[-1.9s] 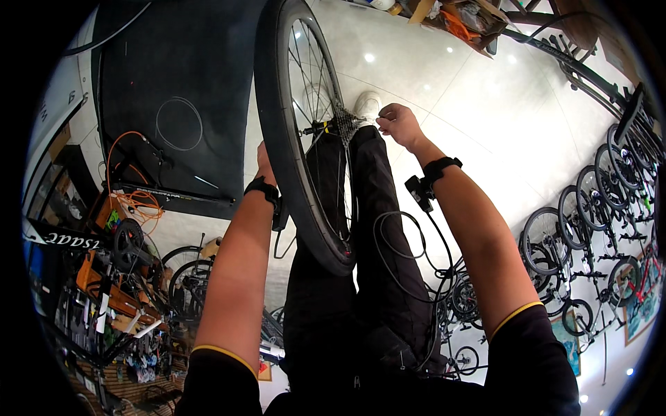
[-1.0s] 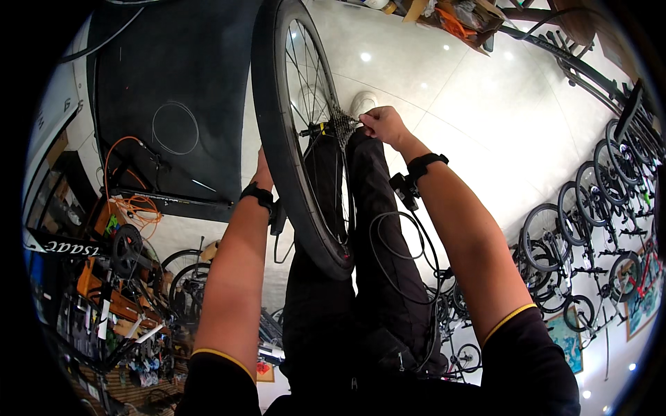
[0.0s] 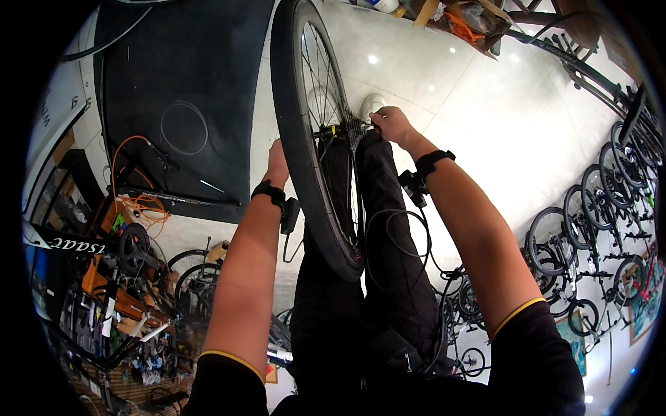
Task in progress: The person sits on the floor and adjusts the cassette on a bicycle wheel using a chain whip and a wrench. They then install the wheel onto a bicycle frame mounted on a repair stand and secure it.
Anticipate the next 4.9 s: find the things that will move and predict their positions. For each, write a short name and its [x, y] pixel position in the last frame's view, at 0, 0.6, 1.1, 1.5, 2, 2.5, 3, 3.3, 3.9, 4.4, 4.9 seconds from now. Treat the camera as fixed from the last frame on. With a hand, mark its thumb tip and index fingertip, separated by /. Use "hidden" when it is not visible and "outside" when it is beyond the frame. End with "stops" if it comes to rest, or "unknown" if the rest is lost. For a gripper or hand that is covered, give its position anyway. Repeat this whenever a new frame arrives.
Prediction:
black bicycle rear wheel: [318, 135] [315, 138] [320, 134] [320, 141] [316, 149] [270, 228] [230, 296] [235, 320] [237, 312] [244, 302] [209, 303]
black quick-release skewer nut: [374, 124] [376, 125] [378, 121] [360, 130] hidden hidden hidden hidden hidden [244, 330] [206, 335]
left hand: [297, 138]/[298, 141] [298, 141]/[296, 143] [301, 145]/[297, 137] [281, 187]/[276, 181] [338, 297]/[337, 294] [392, 292]/[391, 285] [306, 340]/[301, 335] [266, 361]/[253, 365] [264, 334]/[260, 325] [242, 312]/[246, 311] [219, 316]/[220, 315]
right hand: [369, 113]/[375, 127] [378, 112]/[376, 130] [377, 109]/[383, 134] [376, 134]/[391, 145] [320, 191]/[331, 182] [219, 276]/[237, 258] [208, 334]/[214, 321] [213, 347]/[220, 335] [205, 330]/[216, 318] [185, 334]/[191, 329] [170, 313]/[176, 308]

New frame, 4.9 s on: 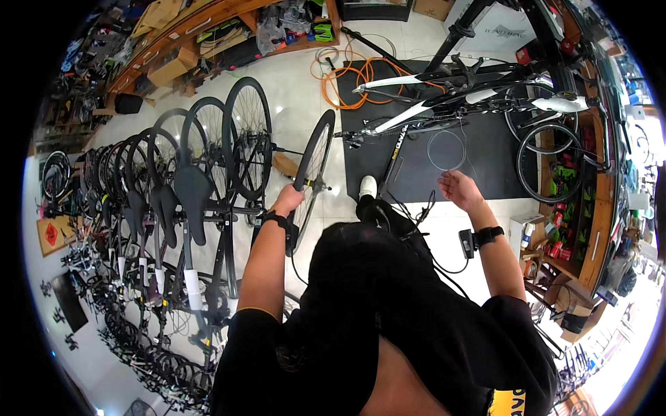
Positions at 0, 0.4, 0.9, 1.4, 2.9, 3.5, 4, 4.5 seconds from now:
black bicycle rear wheel: [313, 179] [315, 150] [335, 135] [328, 124] [365, 103] [367, 101] [365, 103] [371, 98]
black quick-release skewer nut: [329, 188] [331, 161] [335, 145] hidden hidden hidden hidden hidden
rear derailleur with chain: [354, 138] [354, 138] [354, 138] [354, 138] [346, 143] [345, 145] stops
left hand: [302, 197]/[300, 197] [298, 169]/[293, 169] [314, 146]/[312, 144] [310, 128]/[307, 125] [364, 104]/[354, 105] [363, 102]/[361, 101] [363, 102]/[363, 100] [372, 99]/[373, 96]
right hand: [450, 171]/[441, 175] [448, 167]/[442, 170] [433, 198]/[427, 199] [395, 191]/[394, 194] [330, 141]/[319, 155] [328, 144]/[318, 154] stops

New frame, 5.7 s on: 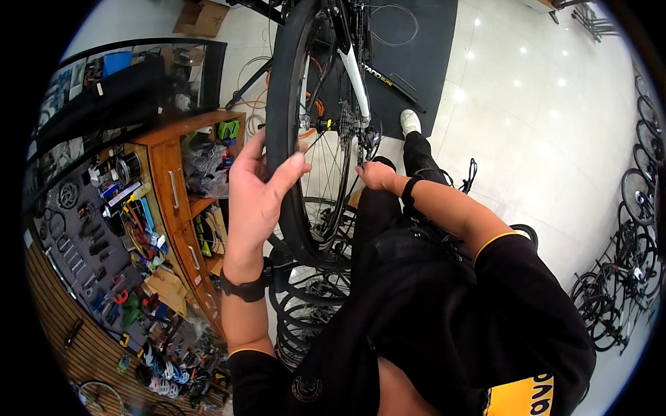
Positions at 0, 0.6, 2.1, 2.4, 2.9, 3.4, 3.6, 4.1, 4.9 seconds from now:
black bicycle rear wheel: [312, 127] [315, 134] [358, 124] [357, 126] [333, 129] [323, 128] [318, 127] [314, 129] [309, 128]
left hand: [302, 155]/[295, 135] [300, 191]/[290, 144] [312, 115]/[316, 124] [313, 116]/[314, 126] [298, 105]/[310, 121] [304, 115]/[315, 117] [302, 116]/[303, 126] [297, 120]/[306, 127] [294, 123]/[305, 128]
right hand: [355, 168]/[365, 174] [375, 131]/[378, 130] [375, 123]/[382, 131] [372, 125]/[381, 133] [368, 124]/[377, 133] [366, 127]/[374, 134] [370, 136]/[371, 133] [372, 132]/[375, 132] [372, 132]/[376, 127]

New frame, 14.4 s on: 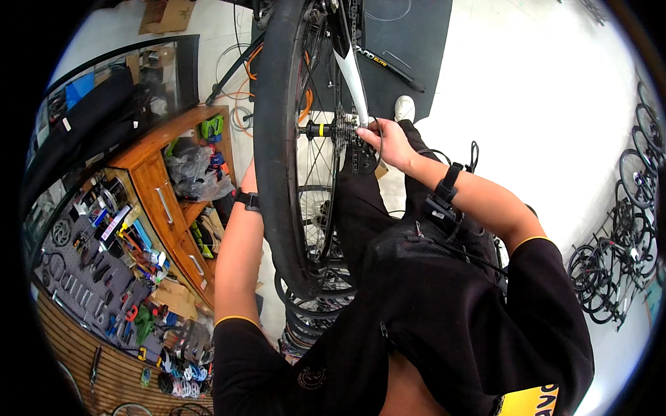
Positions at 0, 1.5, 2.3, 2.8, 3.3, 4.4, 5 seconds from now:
right hand: [358, 132]/[365, 135] [367, 136]/[370, 141] [365, 130]/[373, 140] [370, 139]/[374, 129] [369, 133]/[373, 132] [359, 131]/[371, 134] [360, 130]/[373, 138]

